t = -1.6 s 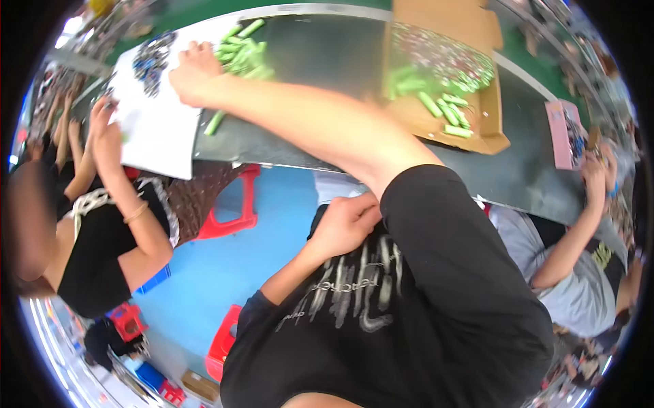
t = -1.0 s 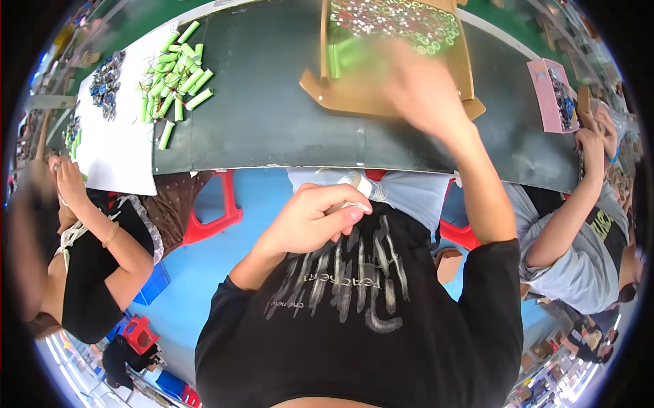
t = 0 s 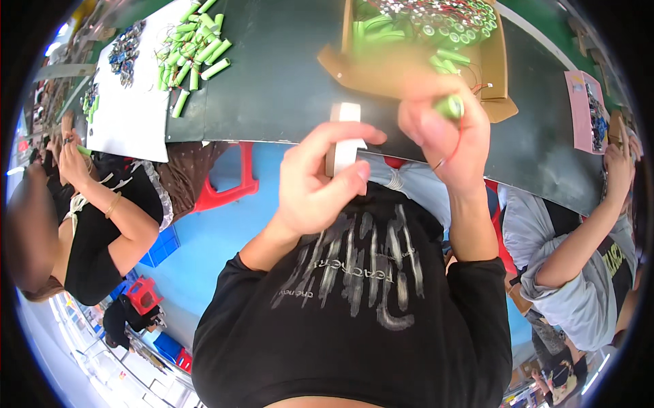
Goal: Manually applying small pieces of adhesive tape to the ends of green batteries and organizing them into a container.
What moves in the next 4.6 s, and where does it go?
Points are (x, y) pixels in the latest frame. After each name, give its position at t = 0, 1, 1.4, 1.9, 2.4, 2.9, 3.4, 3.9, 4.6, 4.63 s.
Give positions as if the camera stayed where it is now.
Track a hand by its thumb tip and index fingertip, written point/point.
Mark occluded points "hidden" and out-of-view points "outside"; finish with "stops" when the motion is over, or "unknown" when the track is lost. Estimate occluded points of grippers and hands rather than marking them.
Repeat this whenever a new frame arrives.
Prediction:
roll of white tape: (344, 138) (362, 165) (358, 170) (355, 174) (352, 178) (336, 167) (361, 178) (340, 130) (330, 132) (331, 131)
green battery with wires: (448, 106) (389, 153) (394, 159) hidden hidden hidden hidden hidden hidden hidden
green battery with wires: (450, 95) (450, 95) (450, 95) (450, 95) (450, 95) (450, 95) (462, 105) (390, 134) (374, 125) (374, 124)
left hand: (362, 166)/(373, 134) (367, 160)/(366, 183) (383, 172)/(372, 185) (353, 190)/(348, 193) (354, 191)/(354, 199) (329, 171)/(335, 179) (357, 190)/(361, 198) (365, 155)/(362, 128) (346, 137)/(342, 122) (346, 136)/(343, 122)
right hand: (417, 120)/(410, 88) (388, 169)/(362, 133) (394, 176)/(370, 140) (404, 141)/(394, 121) (168, 54)/(181, 41) (451, 127)/(460, 103) (463, 116)/(468, 95) (421, 142)/(415, 102) (416, 159)/(403, 112) (422, 159)/(402, 112)

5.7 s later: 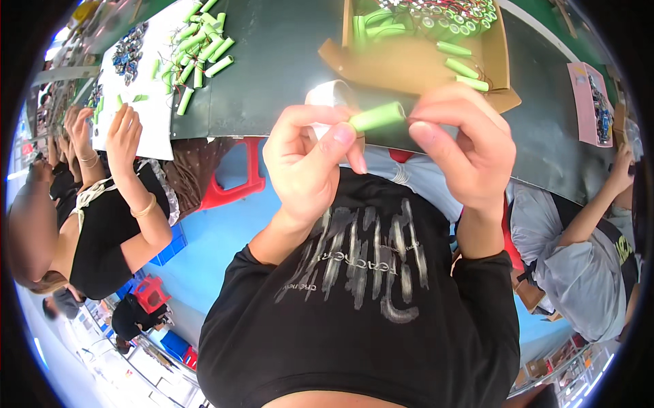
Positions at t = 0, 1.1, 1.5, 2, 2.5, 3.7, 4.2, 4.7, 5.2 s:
roll of white tape: (331, 110) (379, 161) (359, 175) hidden hidden (443, 116) (485, 225) (370, 87) (335, 67)
green battery with wires: (376, 117) (440, 147) (419, 154) (400, 166) (397, 168) (497, 159) hidden hidden hidden
green battery with wires: (472, 84) (472, 84) (472, 84) (472, 84) (472, 84) (472, 84) (472, 84) (472, 84) (484, 56)
left hand: (343, 130)/(342, 116) (388, 165)/(400, 137) (366, 151)/(381, 160) (391, 159)/(390, 177) (392, 166)/(390, 179) (447, 161)/(463, 149) (469, 285)/(499, 279) (352, 146)/(377, 111) (297, 82)/(313, 40)
right hand: (415, 149)/(416, 126) (396, 149)/(400, 131) (413, 174)/(389, 132) (412, 190)/(382, 135) (409, 182)/(381, 132) (514, 142)/(482, 133) (262, 18)/(271, 17) (402, 13)/(395, 16) (465, 75)/(465, 63)

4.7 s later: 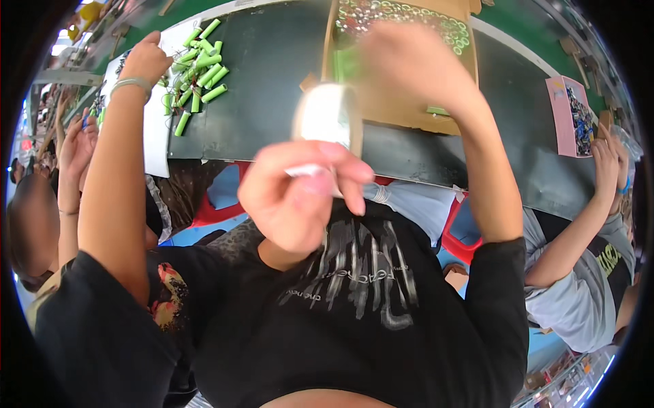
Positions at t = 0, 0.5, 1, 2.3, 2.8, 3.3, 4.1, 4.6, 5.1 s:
roll of white tape: (328, 128) (303, 109) (384, 115) (448, 90) (454, 132) (465, 156) (455, 184) (441, 168) (429, 154)
green battery with wires: (439, 110) (451, 82) (462, 49) (481, 133) (456, 180) (521, 187) (500, 184) (480, 189) hidden
left hand: (313, 177)/(333, 148) (271, 123)/(284, 87) (388, 123)/(397, 105) (470, 147)/(486, 123) (459, 158)/(466, 150) (469, 181)/(478, 114) (471, 160)/(477, 167) (469, 193)/(466, 189) (462, 192)/(456, 190)
right hand: (374, 48)/(369, 51) (438, 102)/(438, 90) (456, 58)/(455, 40) (485, 133)/(482, 103) (454, 196)/(454, 179) (501, 177)/(509, 161) (491, 179)/(490, 170) (466, 213)/(476, 177) (512, 186)/(503, 168)

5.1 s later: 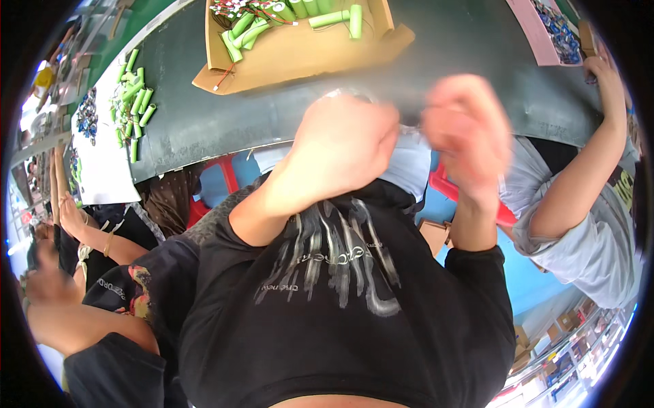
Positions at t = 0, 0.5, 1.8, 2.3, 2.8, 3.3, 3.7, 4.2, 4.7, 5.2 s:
roll of white tape: (339, 98) (413, 216) (271, 46) (261, 61) (340, 85) (353, 99) hidden hidden hidden hidden
green battery with wires: (356, 21) hidden (365, 71) (385, 83) (476, 60) (424, 80) (413, 110) (417, 109) (422, 108) hidden
left hand: (398, 132)/(392, 132) (413, 276)/(398, 265) (312, 71)/(284, 29) (314, 104)/(314, 85) (357, 106)/(358, 49) (365, 80)/(376, 75) (397, 110)/(400, 119) (400, 115)/(392, 125) (404, 120)/(397, 125) (392, 131)/(386, 126)
right hand: (460, 106)/(441, 87) (309, 37)/(294, 39) (352, 78)/(363, 30) (391, 66)/(370, 54) (455, 70)/(449, 28) (404, 89)/(391, 63) (398, 139)/(390, 76) (423, 101)/(397, 61) (450, 126)/(393, 69) (472, 82)/(449, 49)

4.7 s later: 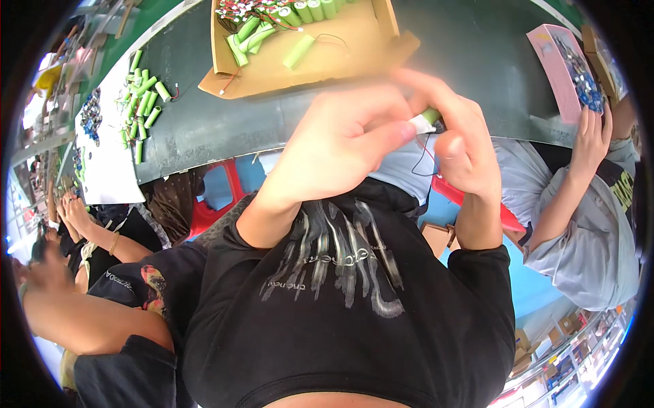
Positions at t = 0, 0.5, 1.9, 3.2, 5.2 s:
roll of white tape: hidden hidden (292, 80) hidden (103, 102)
green battery with wires: (430, 116) hidden (192, 43) stops
green battery with wires: (298, 51) (298, 51) (379, 52) (406, 92) hidden
left hand: (412, 127)/(405, 133) (400, 138)/(394, 133) (286, 87)/(300, 53) (388, 106)/(388, 128) (49, 203)/(65, 138)
right hand: (458, 136)/(401, 76) (479, 90)/(456, 57) (389, 37)/(371, 22) (427, 111)/(392, 74) (170, 81)/(164, 72)

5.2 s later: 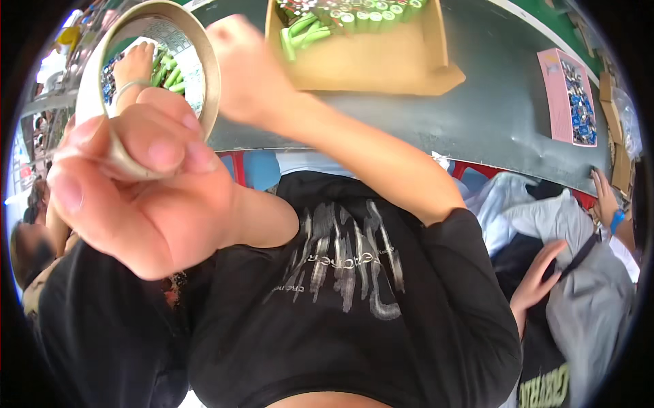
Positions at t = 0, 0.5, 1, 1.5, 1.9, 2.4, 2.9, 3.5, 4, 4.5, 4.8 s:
roll of white tape: (149, 88) outside outside outside outside outside (475, 12) (468, 72) hidden hidden hidden
green battery with wires: hidden outside outside outside outside outside (526, 37) (527, 86) (522, 87) (531, 83) (531, 82)
left hand: (66, 196)/(98, 127) outside outside outside outside outside (475, 29)/(481, 11) (483, 54)/(488, 71) (503, 94)/(497, 101) (515, 82)/(510, 90) (510, 89)/(502, 96)
right hand: (205, 67)/(200, 55) outside outside outside outside outside (497, 35)/(496, 5) (529, 103)/(509, 64) (507, 91)/(502, 57) (566, 84)/(503, 64) (552, 82)/(501, 66)

